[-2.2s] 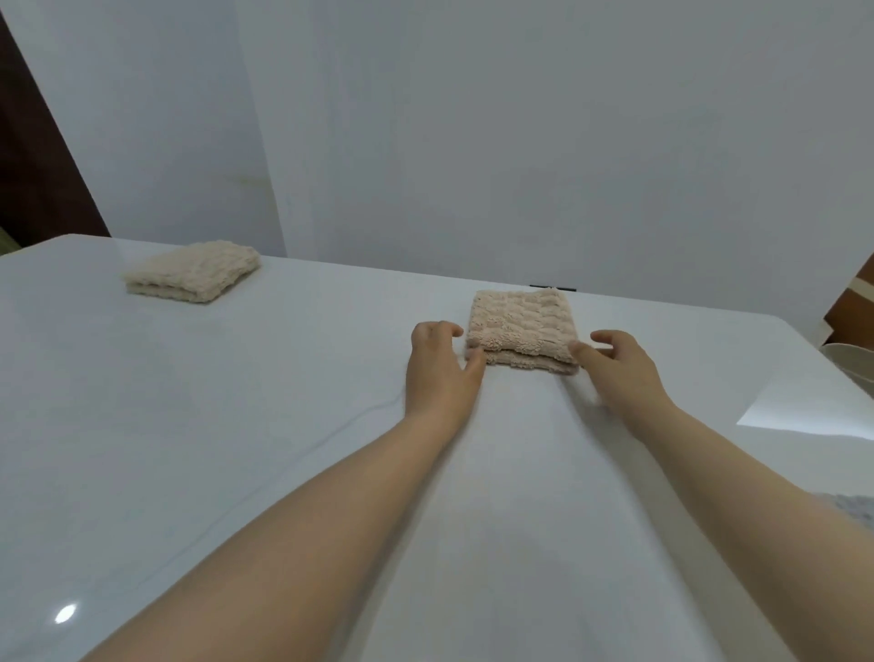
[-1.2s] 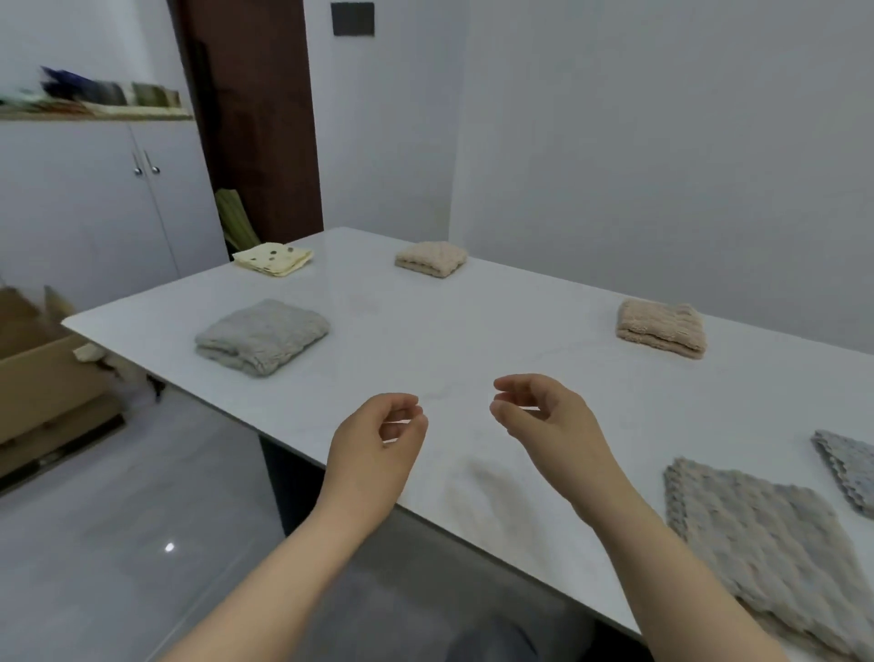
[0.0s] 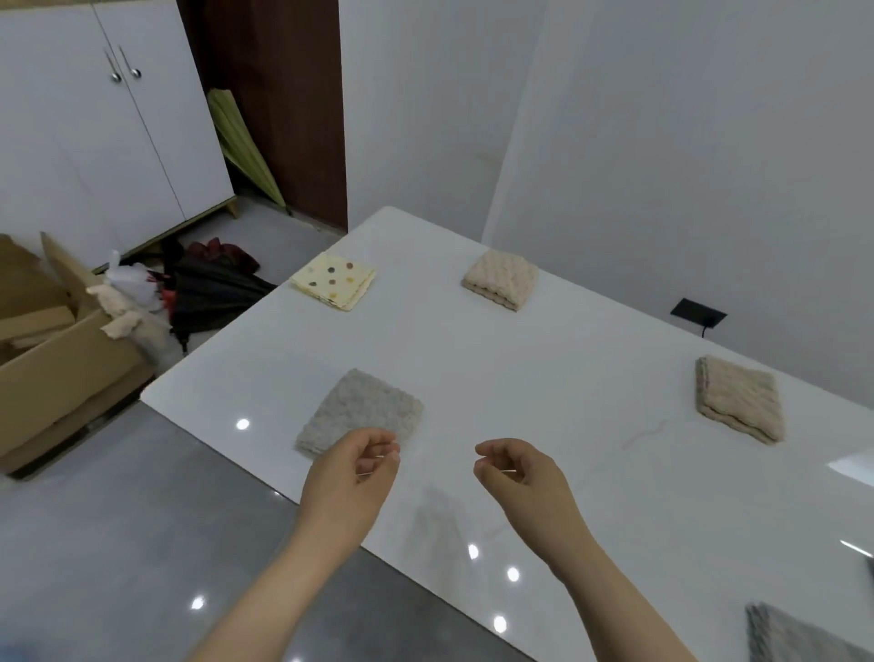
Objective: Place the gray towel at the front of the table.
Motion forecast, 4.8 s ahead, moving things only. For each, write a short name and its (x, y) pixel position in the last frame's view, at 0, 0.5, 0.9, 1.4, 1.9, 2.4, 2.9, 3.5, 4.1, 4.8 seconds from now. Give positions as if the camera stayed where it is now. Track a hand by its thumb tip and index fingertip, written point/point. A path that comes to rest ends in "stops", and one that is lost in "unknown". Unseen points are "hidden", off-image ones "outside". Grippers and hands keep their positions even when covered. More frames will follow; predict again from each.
gray textured towel: (361, 414) (361, 414) (361, 414) (361, 414) (360, 423) (363, 426) (384, 438) (385, 445) (385, 442) (393, 431)
left hand: (391, 453)/(397, 435) (309, 427)/(315, 415) (311, 387)/(318, 378) (319, 394)/(317, 379) (323, 403)/(328, 380) (332, 416)/(342, 386) (353, 429)/(362, 398) (345, 451)/(361, 404) (344, 440)/(341, 412) (349, 418)/(344, 398)
right hand: (484, 460)/(476, 447) (428, 467)/(428, 449) (427, 427)/(429, 418) (393, 435)/(415, 437) (350, 447)/(387, 450) (370, 444)/(391, 451) (397, 462)/(412, 462) (388, 472)/(417, 470) (395, 468)/(417, 466) (411, 445)/(438, 446)

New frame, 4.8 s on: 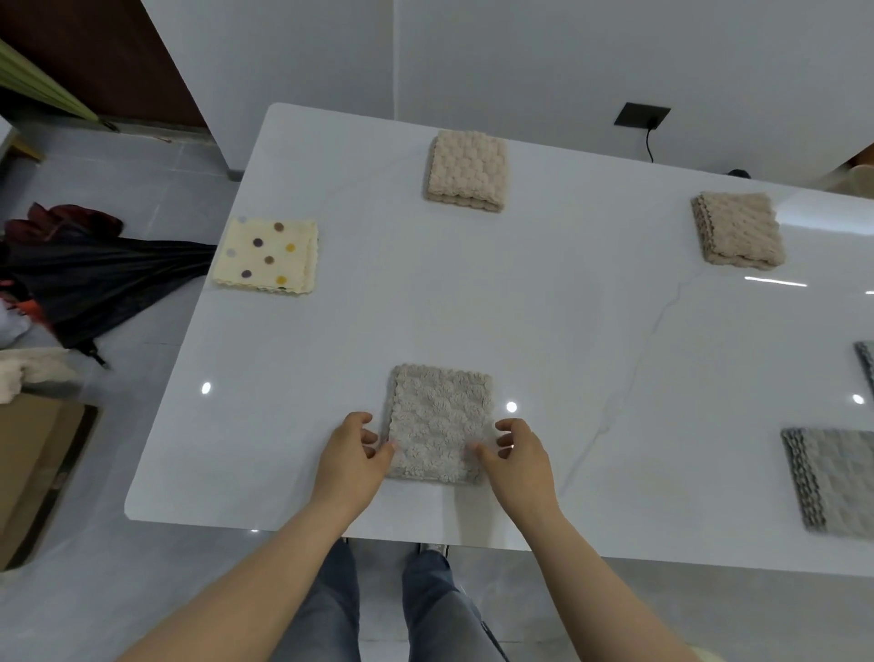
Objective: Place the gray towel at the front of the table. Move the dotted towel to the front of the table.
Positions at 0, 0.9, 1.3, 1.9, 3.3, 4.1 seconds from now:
left hand: (394, 438)/(371, 412) (223, 455)/(228, 440) (25, 447)/(37, 431) (59, 296)/(70, 288) (203, 188)/(212, 189) (272, 212)/(296, 214)
right hand: (475, 439)/(496, 422) (298, 414)/(310, 401) (157, 419)/(174, 409) (196, 315)/(208, 316) (224, 282)/(238, 291) (246, 266)/(247, 271)

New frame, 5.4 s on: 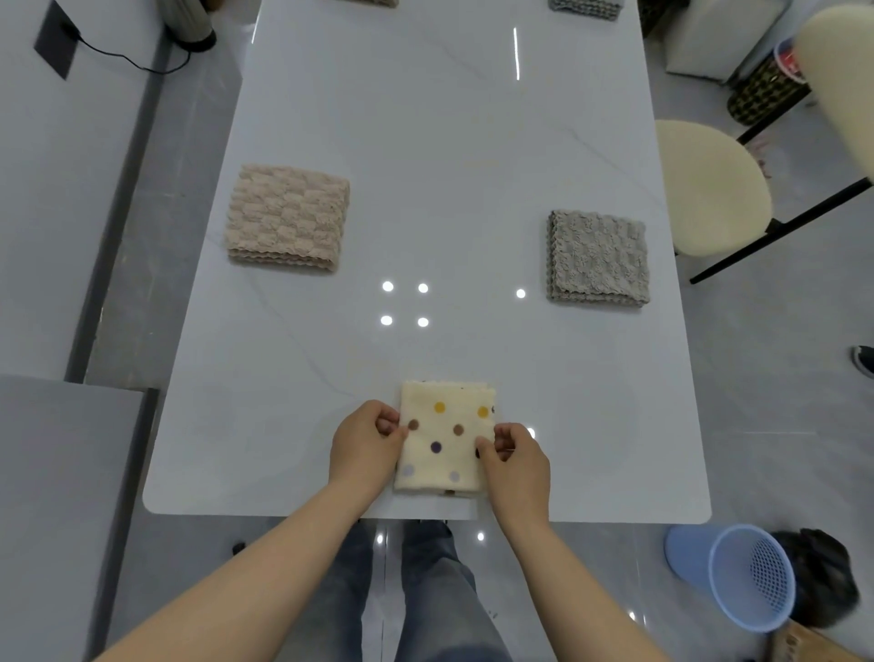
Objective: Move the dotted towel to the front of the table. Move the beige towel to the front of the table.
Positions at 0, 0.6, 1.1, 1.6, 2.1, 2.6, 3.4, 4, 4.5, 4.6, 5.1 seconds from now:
left hand: (402, 423)/(399, 422) (401, 428)/(393, 409) (393, 447)/(381, 427) (404, 464)/(376, 455) (350, 486)/(341, 476) (179, 493)/(181, 482) (203, 342)/(210, 338) (164, 236)/(171, 238) (231, 190)/(236, 191) (243, 189)/(245, 190) (285, 145)/(307, 145)
right hand: (483, 436)/(487, 433) (481, 438)/(487, 422) (484, 456)/(480, 449) (459, 474)/(450, 456) (429, 491)/(415, 480) (278, 507)/(270, 490) (264, 387)/(269, 375) (202, 330)/(210, 320) (263, 278)/(273, 274) (268, 278)/(278, 275) (276, 253)/(292, 274)

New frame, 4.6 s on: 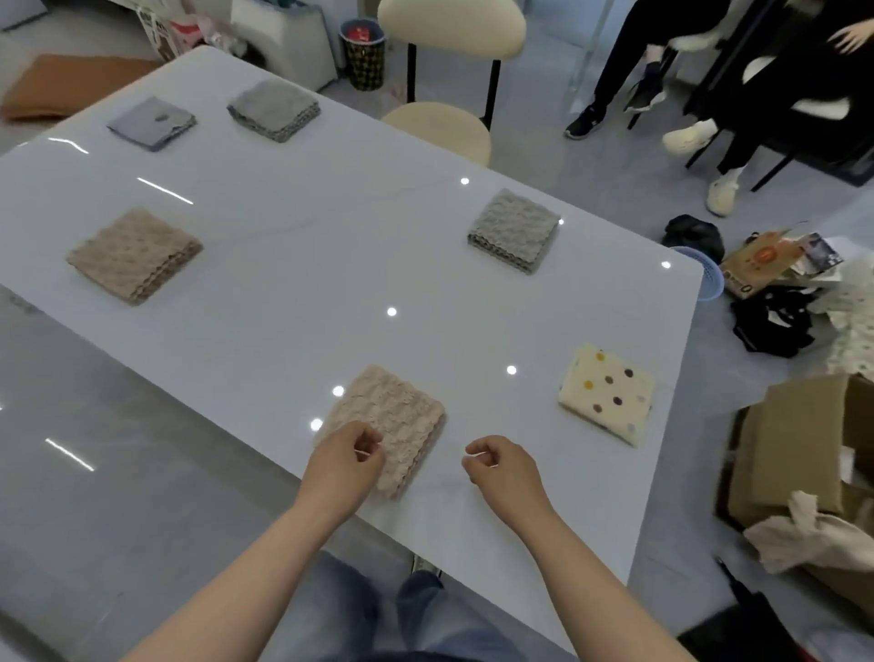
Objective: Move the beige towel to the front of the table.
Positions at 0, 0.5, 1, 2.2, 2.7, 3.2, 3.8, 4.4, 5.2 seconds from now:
left hand: (380, 442)/(383, 439) (330, 394)/(329, 378) (334, 405)/(333, 397) (342, 416)/(344, 411) (340, 419)/(339, 407) (292, 418)/(297, 401) (199, 417)/(207, 399) (16, 368)/(29, 355) (38, 242)/(51, 236)
right hand: (468, 456)/(466, 448) (427, 448)/(441, 447) (401, 449)/(415, 449) (406, 450)/(405, 462) (417, 452)/(429, 451) (354, 443)/(360, 434) (261, 403)/(269, 395) (95, 370)/(105, 368) (117, 257)/(131, 258)

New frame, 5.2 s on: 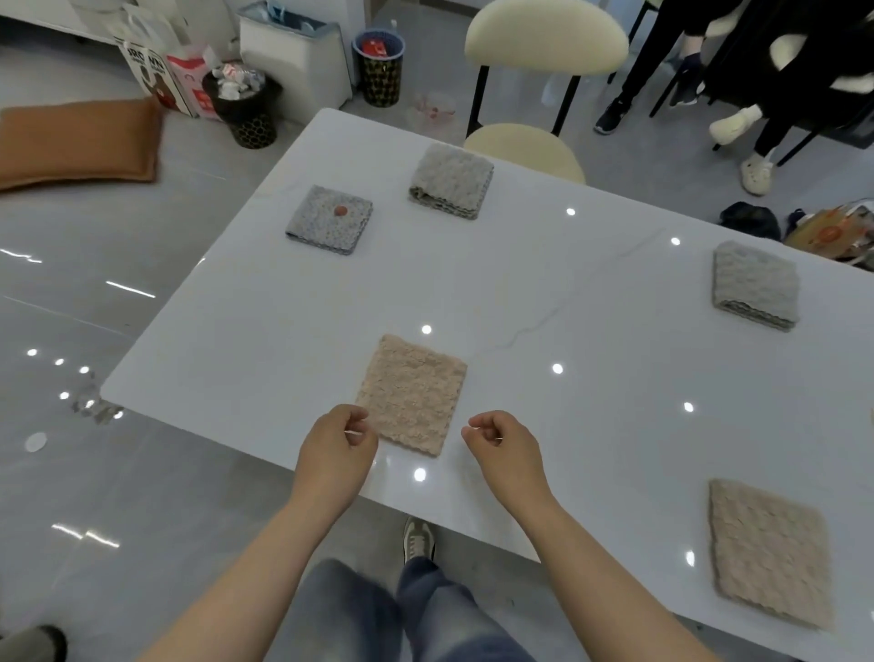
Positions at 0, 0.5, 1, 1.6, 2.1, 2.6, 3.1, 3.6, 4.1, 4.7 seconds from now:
beige textured towel: (411, 394) (411, 394) (410, 395) (410, 421) stops
left hand: (369, 423)/(365, 408) (362, 386)/(350, 378) (370, 393)/(372, 367) (369, 422)/(375, 397) (370, 424)/(376, 398) (376, 426)/(383, 397) (376, 429)/(384, 397) (367, 419)/(372, 390) (364, 455)/(383, 428) (360, 438)/(371, 430)
right hand: (468, 424)/(470, 418) (444, 407)/(470, 402) (430, 411)/(455, 406) (433, 440)/(442, 441) (433, 440)/(441, 443) (440, 439)/(448, 443) (443, 443)/(454, 446) (444, 444)/(457, 426) (414, 446)/(432, 427) (419, 457)/(431, 440)

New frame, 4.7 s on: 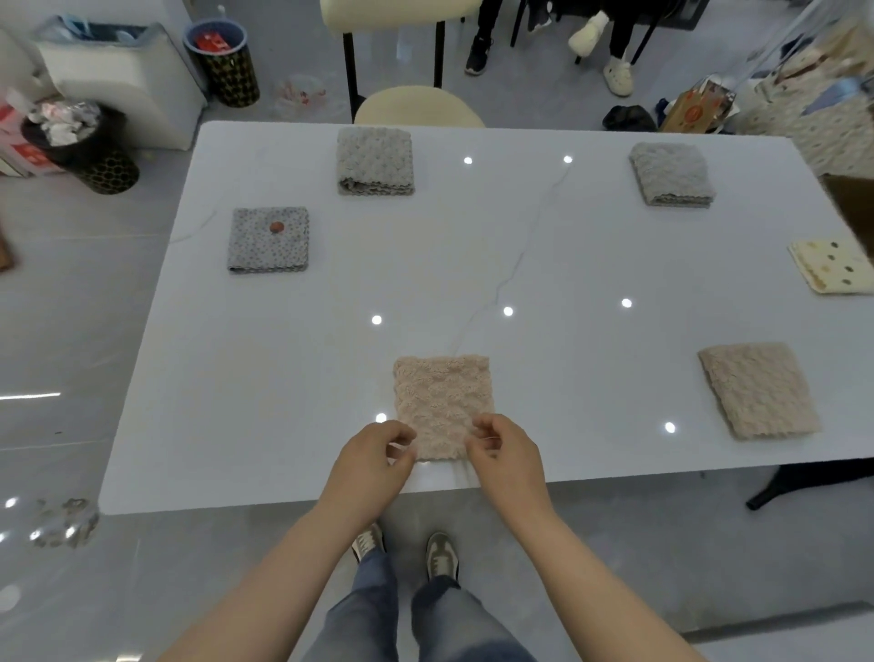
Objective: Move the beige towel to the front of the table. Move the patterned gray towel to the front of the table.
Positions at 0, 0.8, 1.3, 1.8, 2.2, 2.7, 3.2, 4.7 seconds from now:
left hand: (410, 440)/(415, 428) (341, 484)/(345, 470) (138, 517)/(154, 501) (126, 410)/(142, 399) (130, 353)/(149, 345) (48, 301)/(74, 302) (149, 250)/(169, 253) (226, 210)/(259, 210)
right hand: (471, 433)/(472, 414) (395, 462)/(391, 448) (214, 490)/(220, 476) (206, 397)/(216, 386) (203, 368)/(214, 362) (113, 350)/(140, 347) (187, 311)/(207, 313) (232, 259)/(253, 280)

